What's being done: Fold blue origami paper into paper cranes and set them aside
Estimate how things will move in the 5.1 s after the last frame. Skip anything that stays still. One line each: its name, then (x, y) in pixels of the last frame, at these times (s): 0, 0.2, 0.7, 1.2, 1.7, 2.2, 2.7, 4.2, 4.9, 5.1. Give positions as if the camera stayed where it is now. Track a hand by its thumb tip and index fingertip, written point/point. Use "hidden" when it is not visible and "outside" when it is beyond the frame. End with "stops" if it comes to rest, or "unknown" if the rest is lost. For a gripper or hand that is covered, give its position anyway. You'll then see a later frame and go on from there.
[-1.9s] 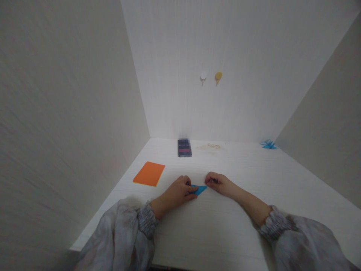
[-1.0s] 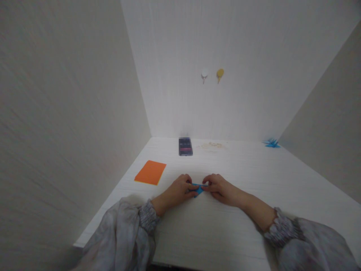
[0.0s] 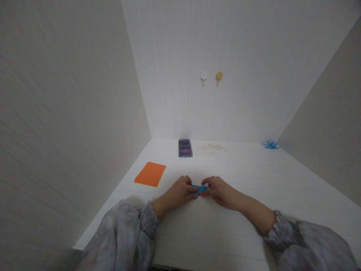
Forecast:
left hand: (198, 198)/(200, 192) (198, 197)/(200, 192) (198, 197)/(200, 191) (199, 197)/(200, 192) (199, 204)/(201, 195) (195, 207)/(198, 202) (192, 208)/(195, 204) (186, 191)/(188, 189) (186, 193)/(188, 187) (185, 191)/(185, 186)
right hand: (210, 194)/(200, 196) (212, 192)/(201, 195) (216, 187)/(207, 190) (214, 192)/(199, 192) (213, 192)/(199, 194) (215, 188)/(203, 191) (212, 189)/(202, 189) (204, 205)/(194, 198) stops

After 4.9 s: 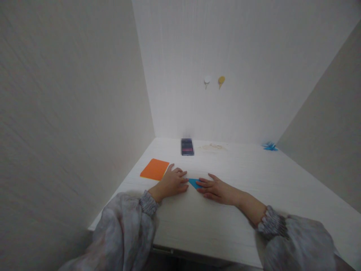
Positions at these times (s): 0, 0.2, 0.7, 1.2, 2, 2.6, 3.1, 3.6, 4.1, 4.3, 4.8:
folded blue origami paper: (196, 183) (196, 183) (196, 181) (198, 182) (198, 182) (199, 182) (199, 180) (197, 173) (198, 178) stops
left hand: (188, 187)/(190, 182) (187, 185)/(188, 180) (195, 200)/(201, 188) (196, 202)/(200, 188) (195, 202)/(199, 189) (196, 202)/(201, 191) (194, 181)/(197, 180) (197, 168)/(196, 166) (198, 171)/(199, 167) stops
right hand: (206, 196)/(196, 192) (206, 196)/(196, 191) (206, 196)/(196, 190) (207, 192)/(201, 188) (211, 181)/(207, 181) (200, 184)/(202, 178) (201, 177)/(204, 178) (199, 176)/(201, 177) (198, 178)/(196, 174) stops

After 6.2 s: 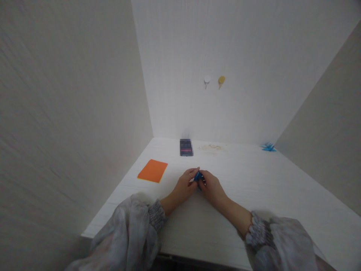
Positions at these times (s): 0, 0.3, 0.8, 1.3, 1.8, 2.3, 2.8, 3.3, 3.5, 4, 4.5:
folded blue origami paper: (199, 178) (201, 179) (198, 183) (196, 183) (196, 184) (196, 184) (196, 185) (195, 185) (189, 182) (195, 187) (197, 185)
left hand: (197, 182)/(202, 168) (200, 178)/(201, 170) (195, 174)/(198, 177) (194, 175)/(195, 176) (193, 175)/(194, 176) (195, 178)/(194, 176) (196, 178)/(195, 178) (193, 176)/(192, 177) (189, 174)/(188, 176) (197, 180)/(194, 181) (198, 183)/(196, 183)
right hand: (200, 180)/(196, 173) (202, 179)/(197, 174) (203, 181)/(194, 176) (203, 185)/(196, 173) (199, 178)/(196, 180) (199, 180)/(197, 179) (199, 178)/(197, 181) (200, 178)/(199, 183) (205, 174)/(204, 179) (197, 181)/(198, 184) (199, 180)/(199, 182)

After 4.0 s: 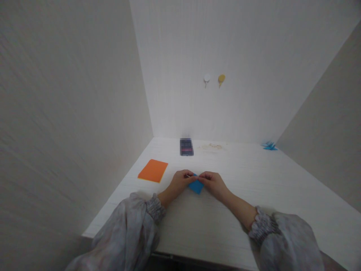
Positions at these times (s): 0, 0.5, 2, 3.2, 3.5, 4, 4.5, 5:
folded blue origami paper: (196, 184) (198, 182) (203, 180) (197, 180) (198, 180) (197, 180) (196, 180) (199, 181)
left hand: (198, 177)/(195, 178) (199, 180)/(197, 180) (199, 178)/(197, 179) (194, 185)/(192, 174) (194, 185)/(196, 183) (193, 186)/(198, 185) (193, 186)/(198, 176) (194, 184)/(198, 177)
right hand: (198, 178)/(199, 181) (200, 177)/(200, 179) (203, 171)/(203, 175) (201, 176)/(204, 176) (202, 177)/(203, 178) (200, 189)/(197, 184) (200, 186)/(199, 185) (201, 179)/(201, 182)

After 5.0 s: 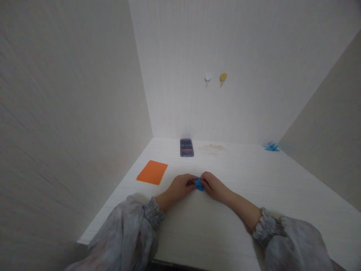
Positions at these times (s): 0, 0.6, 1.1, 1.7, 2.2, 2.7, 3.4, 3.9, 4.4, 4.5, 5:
left hand: (195, 187)/(199, 180) (194, 185)/(198, 180) (193, 184)/(196, 180) (195, 186)/(195, 179) (191, 184)/(196, 181) (188, 185)/(191, 176) (188, 186)/(194, 177) (188, 184)/(191, 177) (196, 191)/(202, 185) stops

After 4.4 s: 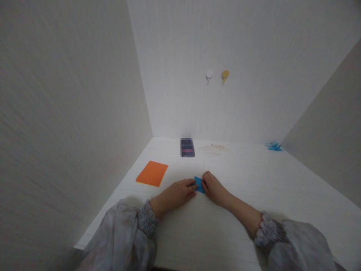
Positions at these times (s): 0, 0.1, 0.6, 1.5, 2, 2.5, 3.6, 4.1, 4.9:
left hand: (195, 194)/(202, 188) (196, 195)/(202, 189) (196, 195)/(202, 189) (198, 194)/(202, 191) (199, 194)/(200, 191) (198, 195)/(201, 190) (195, 195)/(196, 193) (194, 195)/(196, 197) (194, 192)/(199, 186)
right hand: (203, 182)/(202, 184) (203, 182)/(202, 185) (203, 182)/(203, 185) (204, 182)/(203, 184) (206, 181)/(203, 182) (207, 186)/(197, 189) (211, 188)/(202, 189) stops

